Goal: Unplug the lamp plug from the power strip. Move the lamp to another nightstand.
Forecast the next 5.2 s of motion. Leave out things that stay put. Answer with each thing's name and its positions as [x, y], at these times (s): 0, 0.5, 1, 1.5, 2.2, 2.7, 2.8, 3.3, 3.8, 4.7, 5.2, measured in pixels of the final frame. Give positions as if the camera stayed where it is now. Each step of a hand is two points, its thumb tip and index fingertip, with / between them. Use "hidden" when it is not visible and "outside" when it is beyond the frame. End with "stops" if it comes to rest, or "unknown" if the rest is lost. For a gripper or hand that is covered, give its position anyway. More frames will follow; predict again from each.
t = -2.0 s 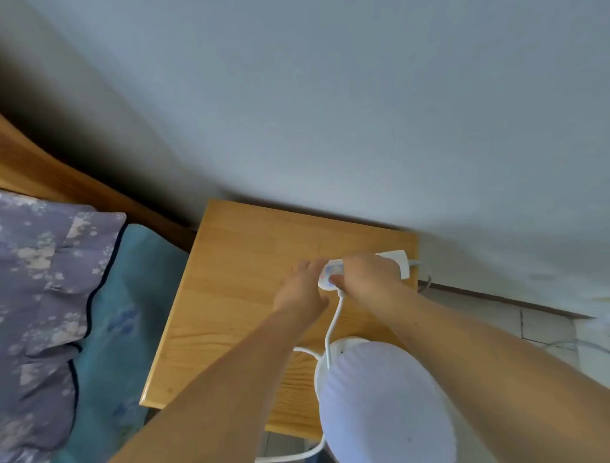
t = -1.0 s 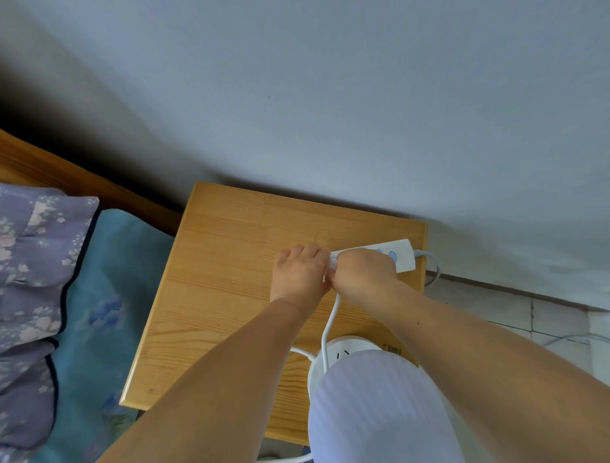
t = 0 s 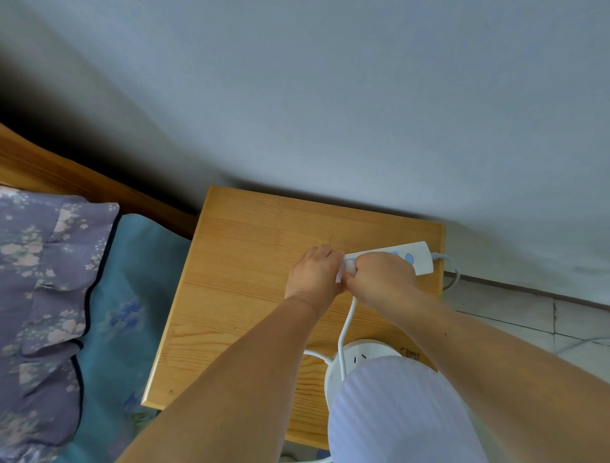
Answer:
white table lamp with pleated shade: [395, 409] [395, 409] [395, 409] [395, 409] outside hidden hidden hidden hidden hidden hidden
white lamp plug with cord: [350, 265] [352, 256] [335, 260] [359, 337] outside hidden hidden hidden hidden hidden hidden
left hand: [345, 274]/[341, 251] [343, 287]/[339, 247] [328, 288]/[334, 305] [353, 388]/[360, 413] outside unknown
right hand: [346, 265]/[363, 266] [351, 251]/[366, 272] [331, 256]/[332, 282] [439, 363]/[439, 367] outside unknown

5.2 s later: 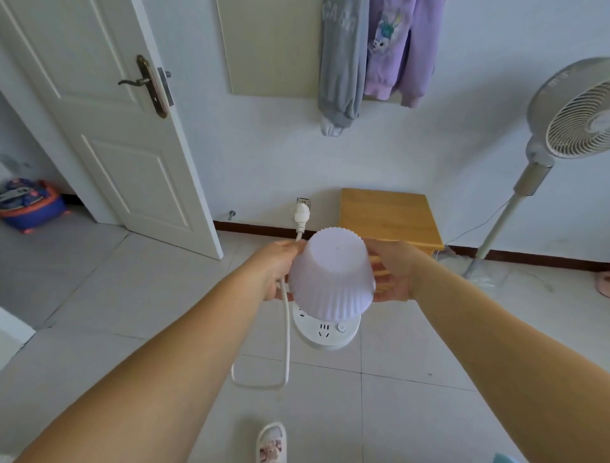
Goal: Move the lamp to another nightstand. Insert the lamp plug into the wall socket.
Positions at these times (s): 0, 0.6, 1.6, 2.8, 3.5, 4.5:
white table lamp with pleated shade: [331, 286] [336, 192] [363, 188] [364, 197] stops
white lamp plug with cord: [301, 214] [326, 145] [350, 161] [343, 164] [327, 147] [299, 176]
left hand: [314, 241]/[315, 251] [330, 163]/[330, 168] [355, 167]/[356, 174] [347, 170]/[345, 176] [330, 161]/[331, 161] [295, 185]/[296, 185]
right hand: [351, 246]/[349, 258] [354, 167]/[351, 174] [375, 171]/[373, 174] [376, 162]/[377, 172] [326, 148]/[330, 155] [300, 175]/[297, 182]

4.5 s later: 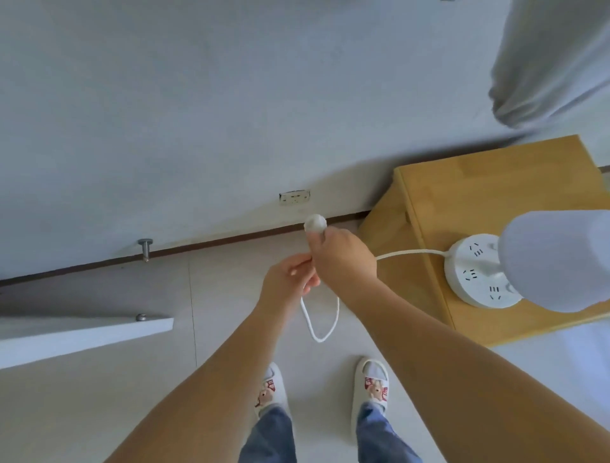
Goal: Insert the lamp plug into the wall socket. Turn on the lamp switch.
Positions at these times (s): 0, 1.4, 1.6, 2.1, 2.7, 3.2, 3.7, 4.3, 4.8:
white lamp plug with cord: [315, 225] [301, 205] [301, 204] [299, 204] [298, 200] [299, 196] [295, 204] stops
left hand: [316, 264]/[322, 269] [299, 226]/[297, 216] [297, 224]/[295, 213] [294, 222]/[295, 217] [293, 217]/[296, 220] [288, 212]/[292, 207] [277, 211]/[281, 209] [354, 223]/[362, 213] [379, 237]/[410, 233]
right hand: [320, 222]/[321, 255] [298, 211]/[298, 215] [297, 211]/[298, 212] [295, 208]/[296, 211] [294, 204]/[299, 214] [296, 202]/[300, 209] [286, 209]/[299, 219] [357, 232]/[359, 232] [389, 255]/[390, 246]

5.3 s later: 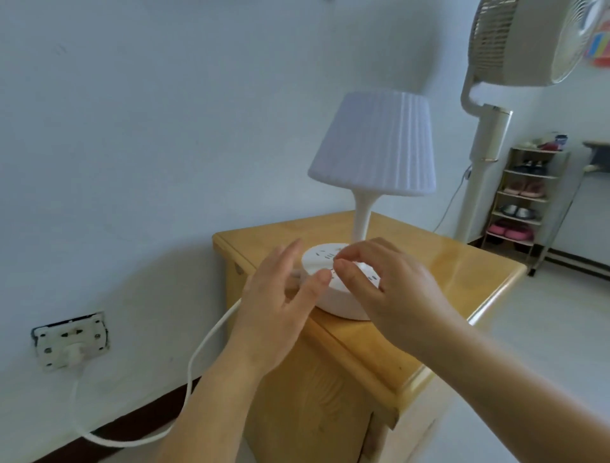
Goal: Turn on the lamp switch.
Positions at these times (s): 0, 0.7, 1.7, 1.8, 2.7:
left hand: [329, 269]/[312, 231] [399, 291]/[322, 209] [383, 287]/[319, 208] stops
right hand: [335, 258]/[327, 259] [364, 238]/[337, 232] [363, 235]/[368, 258] [361, 234]/[367, 259] [365, 240]/[342, 235]

